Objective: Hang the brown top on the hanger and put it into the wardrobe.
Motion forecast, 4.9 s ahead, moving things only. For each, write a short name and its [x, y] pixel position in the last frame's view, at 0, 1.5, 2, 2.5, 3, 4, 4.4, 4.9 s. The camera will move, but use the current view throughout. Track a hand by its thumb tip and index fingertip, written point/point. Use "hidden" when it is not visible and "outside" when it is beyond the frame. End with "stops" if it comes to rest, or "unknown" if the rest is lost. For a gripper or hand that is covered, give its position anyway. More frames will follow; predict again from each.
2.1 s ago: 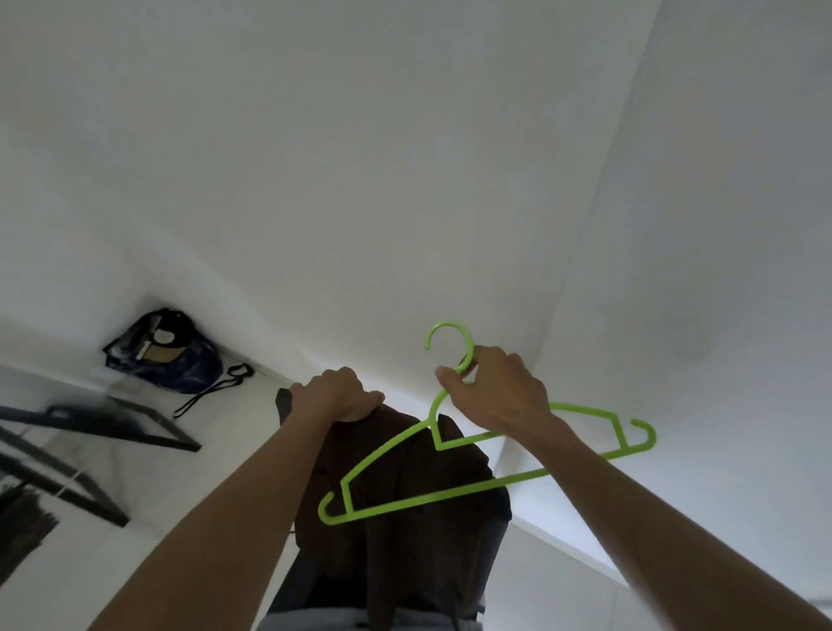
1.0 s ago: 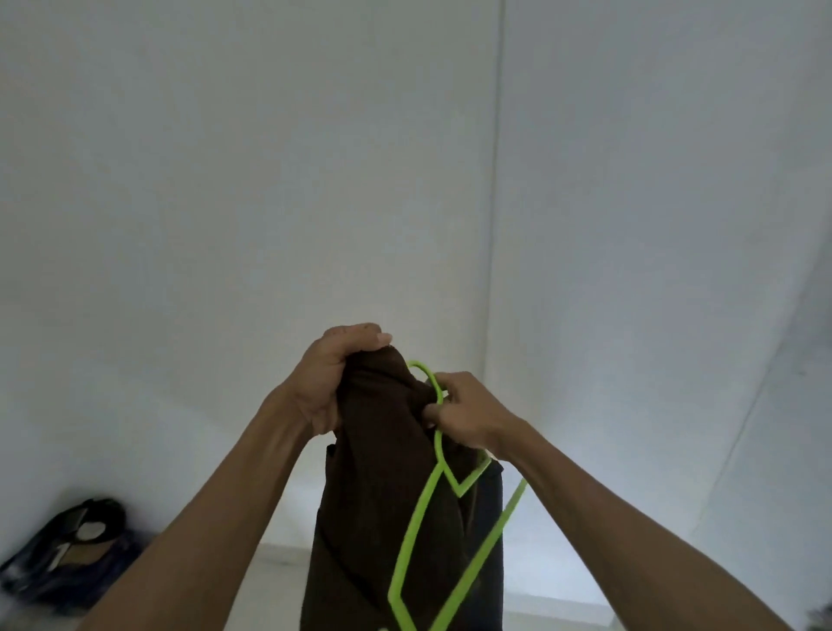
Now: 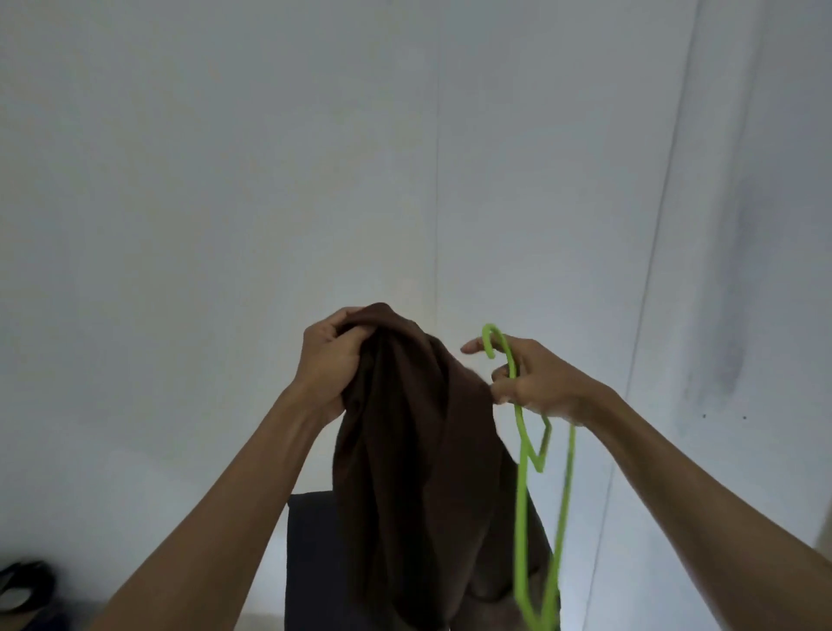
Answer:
green plastic hanger: [537, 458] [472, 490] [454, 471] [412, 455] [388, 449] [417, 419] [423, 425] [429, 460]
brown long-sleeved top: [422, 475] [374, 428] [347, 449] [317, 474] [383, 518] [334, 510] [377, 526] [345, 520]
left hand: [373, 327]/[386, 319] [316, 309]/[333, 324] unknown
right hand: [491, 393]/[463, 359] [412, 428]/[433, 426] [380, 420]/[373, 402] [380, 348]/[382, 374] [332, 328]/[353, 360] [383, 321]/[399, 340] [378, 328]/[388, 339] [383, 362]/[395, 381]

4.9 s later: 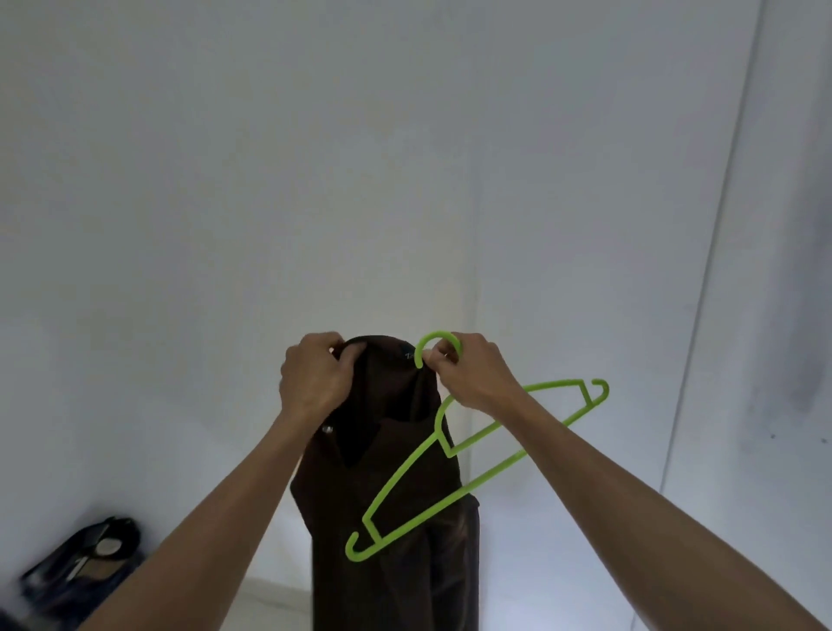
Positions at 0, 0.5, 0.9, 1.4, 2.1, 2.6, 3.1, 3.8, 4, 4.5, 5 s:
green plastic hanger: [468, 442] [461, 379] [404, 396] [416, 381] [377, 401] [330, 370] [337, 393] [359, 381] [370, 368] [424, 355] [419, 353]
brown long-sleeved top: [387, 488] [314, 524] [363, 493] [371, 487] [305, 498] [351, 499] [375, 504] [388, 499] [398, 495] [422, 490] [414, 482]
left hand: [355, 340]/[350, 363] [348, 359]/[339, 380] [379, 329]/[375, 356] [388, 334]/[380, 358] [364, 337]/[348, 361] [283, 351]/[289, 364] [308, 375]/[307, 387] [342, 336]/[342, 348] [365, 334]/[368, 346] [331, 349]/[304, 383] [356, 329]/[337, 355]
right hand: [427, 347]/[438, 365] [459, 269]/[456, 307] [404, 288]/[396, 322] [440, 311]/[430, 332] [407, 463]/[403, 471] [440, 366]/[424, 366] [473, 360]/[464, 352] [426, 359]/[423, 379] [381, 350]/[389, 358] [463, 326]/[477, 351] [459, 326]/[467, 347]

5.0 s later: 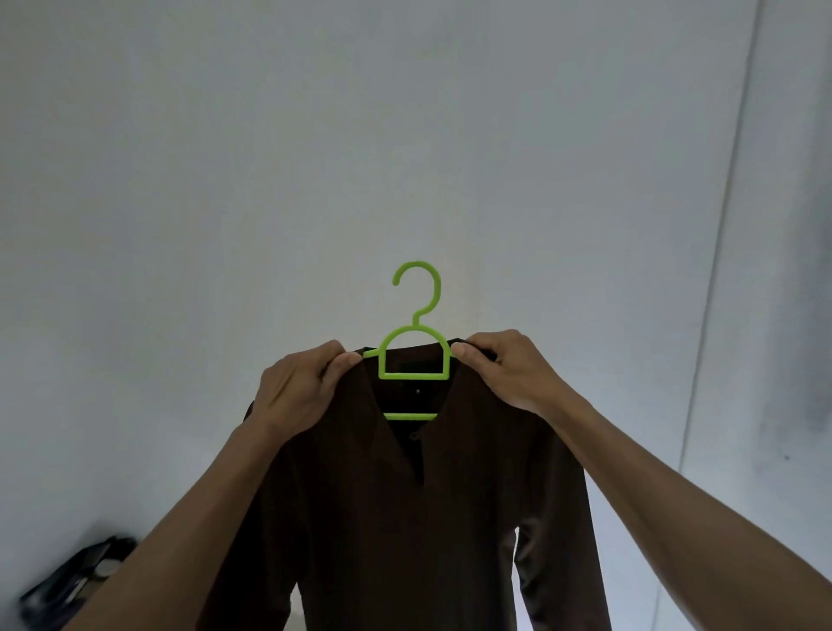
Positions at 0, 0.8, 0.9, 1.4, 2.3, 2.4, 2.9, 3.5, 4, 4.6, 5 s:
green plastic hanger: [415, 373] [419, 403] [421, 392] [429, 379] [391, 358] [401, 357] [585, 371] outside outside outside outside
brown long-sleeved top: [410, 507] [421, 522] [418, 515] [417, 515] [399, 499] [405, 502] [551, 541] outside outside outside outside
left hand: [351, 349]/[332, 375] [365, 344]/[359, 368] [340, 347]/[325, 381] [319, 347]/[308, 374] [332, 340]/[325, 368] [341, 338]/[333, 366] [518, 358]/[514, 370] outside outside outside outside
right hand: [455, 345]/[464, 367] [419, 292]/[406, 298] [425, 278]/[412, 284] [433, 263]/[419, 268] [466, 348]/[472, 359] [471, 345]/[477, 357] [674, 366]/[681, 384] outside outside outside outside

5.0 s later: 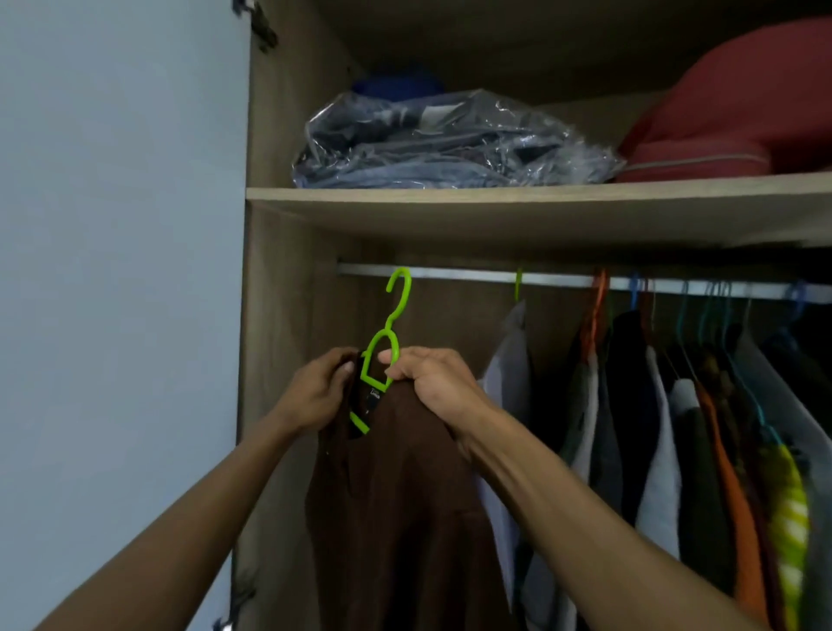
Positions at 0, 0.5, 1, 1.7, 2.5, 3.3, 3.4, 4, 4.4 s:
green plastic hanger: [377, 377] [447, 276] [469, 289] [462, 298] [455, 304] [455, 304] [455, 304] hidden hidden
brown long-sleeved top: [403, 514] [420, 412] [435, 417] [435, 452] [423, 448] [423, 448] [423, 448] hidden hidden
white wardrobe door: [117, 306] [117, 306] [117, 306] [117, 306] [117, 306] [60, 267] [96, 244] [298, 352] [348, 316]
left hand: [353, 365]/[360, 358] [398, 286]/[400, 262] [429, 274]/[433, 259] [421, 291]/[425, 262] [114, 476]/[117, 421] outside outside [390, 615]/[327, 377] [509, 501]/[427, 337]
right hand: [394, 374]/[381, 363] [424, 295]/[420, 299] [433, 301]/[437, 310] [424, 313]/[441, 313] [154, 390]/[160, 353] unknown

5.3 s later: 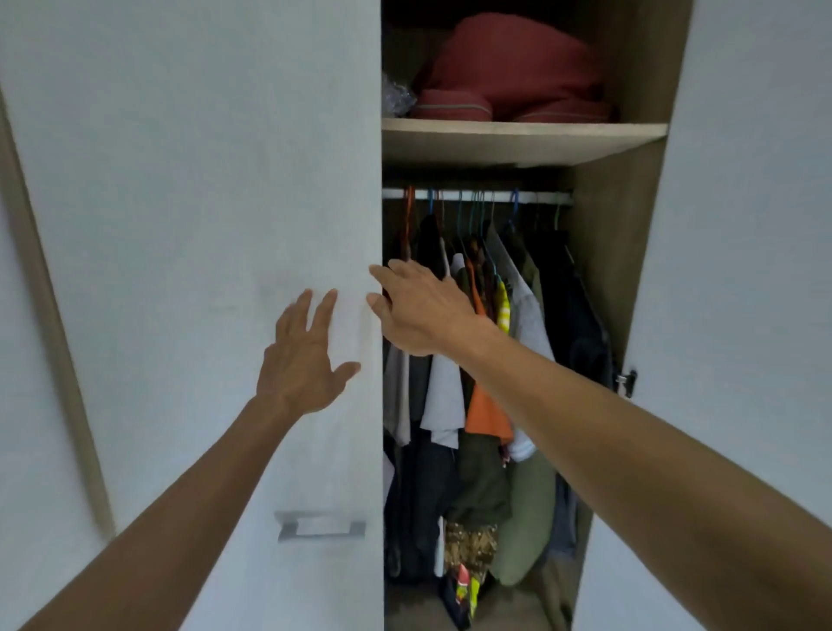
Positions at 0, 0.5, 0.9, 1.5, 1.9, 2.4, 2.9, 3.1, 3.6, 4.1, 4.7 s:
mirrored wardrobe door: [741, 312] [741, 312] [741, 312] outside [660, 350] [535, 288] [522, 283] [523, 283] [508, 286] stops
white wardrobe door: hidden hidden hidden [772, 265] [772, 265] [772, 265] [772, 265] [772, 265] [772, 265] [772, 265] [824, 352]
left hand: [359, 361]/[326, 289] [538, 417]/[503, 342] outside outside [778, 405]/[759, 283] [492, 353]/[444, 232] [450, 340]/[424, 222] [450, 336]/[422, 222] [556, 323]/[535, 284] [711, 347]/[673, 308] [827, 364]/[809, 345]
right hand: [373, 291]/[375, 260] [583, 330]/[578, 318] outside outside [826, 221]/[810, 132] [520, 268]/[523, 195] [499, 261]/[503, 205] [495, 261]/[498, 205] [597, 265]/[589, 222] [703, 271]/[676, 242] [799, 255]/[802, 244]

